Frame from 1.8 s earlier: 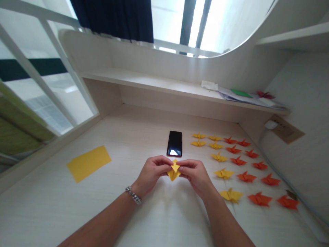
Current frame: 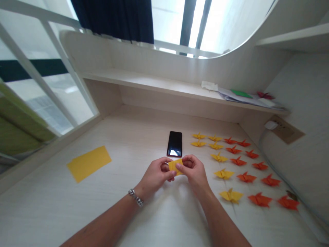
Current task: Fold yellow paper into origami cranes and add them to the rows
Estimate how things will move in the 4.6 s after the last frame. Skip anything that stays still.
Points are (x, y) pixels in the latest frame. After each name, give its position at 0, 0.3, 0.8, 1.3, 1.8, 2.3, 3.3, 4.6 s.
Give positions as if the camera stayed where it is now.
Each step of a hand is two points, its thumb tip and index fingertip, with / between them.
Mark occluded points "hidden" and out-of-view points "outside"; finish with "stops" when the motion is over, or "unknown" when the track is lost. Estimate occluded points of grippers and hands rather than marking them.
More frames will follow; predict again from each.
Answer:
folded yellow origami paper: (175, 167) (177, 168) (180, 172) (176, 163) (177, 162) (181, 166) (175, 160) (172, 159)
left hand: (178, 173)/(176, 166) (179, 171)/(175, 175) (179, 172)/(176, 180) (177, 165)/(174, 172) (177, 167)/(174, 173) (176, 169)/(176, 173) (173, 162)/(173, 158) (172, 161)/(173, 154)
right hand: (178, 165)/(183, 162) (178, 165)/(184, 160) (179, 164)/(182, 160) (179, 161)/(179, 167) (180, 160)/(180, 167) (181, 161)/(181, 163) (177, 166)/(177, 159) (177, 164)/(174, 163)

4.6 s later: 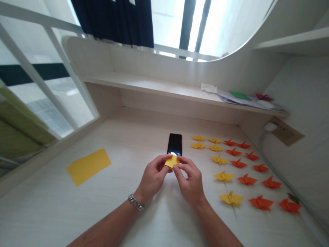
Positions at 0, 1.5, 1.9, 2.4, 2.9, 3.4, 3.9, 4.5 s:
folded yellow origami paper: (172, 162) (171, 170) (168, 168) (172, 172) stops
left hand: (172, 164)/(173, 157) (176, 171)/(177, 165) (172, 167)/(173, 164) (173, 170)/(175, 163) (175, 166)/(175, 163) (175, 166)/(176, 163) stops

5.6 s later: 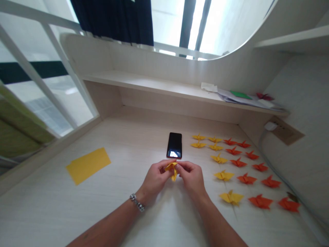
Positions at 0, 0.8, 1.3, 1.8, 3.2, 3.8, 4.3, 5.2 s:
folded yellow origami paper: (173, 169) (173, 175) (174, 172) (170, 167) (166, 166) (165, 166) stops
left hand: (177, 168)/(179, 161) (176, 167)/(177, 167) (177, 168)/(178, 162) (172, 165)/(173, 159) (170, 163)/(171, 159) (170, 162)/(169, 158) (169, 161)/(167, 158) (168, 160)/(166, 157)
right hand: (177, 165)/(174, 162) (173, 170)/(171, 169) (176, 166)/(174, 164) (173, 167)/(174, 167) (169, 171)/(167, 174) (169, 170)/(169, 176) (169, 172)/(168, 176) (171, 168)/(170, 173)

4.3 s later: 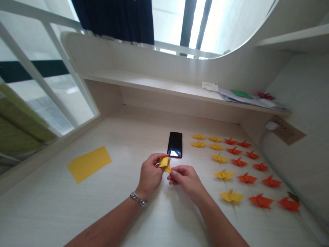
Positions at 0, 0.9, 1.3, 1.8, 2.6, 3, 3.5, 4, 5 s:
folded yellow origami paper: (165, 164) (163, 163) (164, 163) (165, 165) (171, 168) (171, 171) (177, 167) (178, 168) (176, 170)
left hand: (169, 160)/(168, 157) (168, 159)/(166, 156) (169, 160)/(167, 156) (171, 161)/(170, 157) (174, 169)/(176, 159) (174, 171)/(178, 159) (177, 169)/(178, 158) (176, 164)/(181, 160) (176, 166)/(180, 162)
right hand: (169, 171)/(168, 175) (172, 167)/(171, 172) (171, 171)/(169, 174) (170, 170)/(169, 175) (175, 165)/(176, 164) (176, 168)/(174, 165) (179, 164)/(177, 161) (178, 165)/(178, 164) (178, 166)/(176, 165)

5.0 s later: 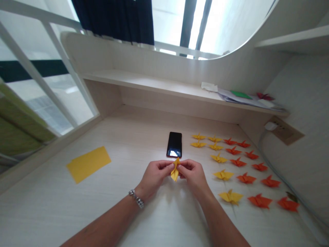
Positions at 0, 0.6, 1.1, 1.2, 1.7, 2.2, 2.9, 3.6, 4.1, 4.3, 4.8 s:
folded yellow origami paper: (175, 170) (175, 170) (175, 172) (174, 170) (174, 170) (177, 177) (179, 176) (174, 167) (173, 167) (175, 167) (177, 166)
left hand: (176, 166)/(179, 162) (176, 163)/(177, 165) (176, 165)/(177, 167) (177, 165)/(177, 167) (176, 165)/(177, 166) (179, 170)/(179, 172) (180, 171)/(183, 170) (175, 163)/(176, 163) (175, 163)/(176, 165) (175, 163)/(176, 161) (177, 166)/(177, 159)
right hand: (177, 166)/(176, 165) (177, 165)/(176, 165) (176, 165)/(175, 166) (176, 165)/(175, 167) (176, 165)/(175, 167) (177, 166)/(176, 166) (182, 160)/(181, 162) (175, 165)/(174, 165) (175, 166)/(174, 166) (176, 164)/(175, 164) (177, 163)/(177, 164)

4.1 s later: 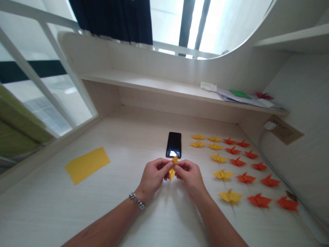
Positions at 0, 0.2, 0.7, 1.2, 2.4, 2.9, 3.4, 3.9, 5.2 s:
folded yellow origami paper: (173, 167) (175, 168) (177, 166) (177, 166) (180, 162) (178, 164) (176, 166) stops
left hand: (175, 163)/(175, 165) (175, 163)/(176, 161) (177, 166)/(177, 160) (177, 168)/(176, 159) (181, 181)/(179, 165) (181, 178)/(178, 162) (177, 169)/(176, 160) (175, 166)/(175, 159) (177, 167)/(176, 164)
right hand: (174, 166)/(173, 166) (175, 165)/(175, 165) (177, 164)/(177, 164) (178, 163)/(178, 162) (182, 159)/(182, 160) (180, 161)/(181, 161) (177, 164)/(178, 163) (178, 164)/(178, 163) (178, 165)/(182, 166)

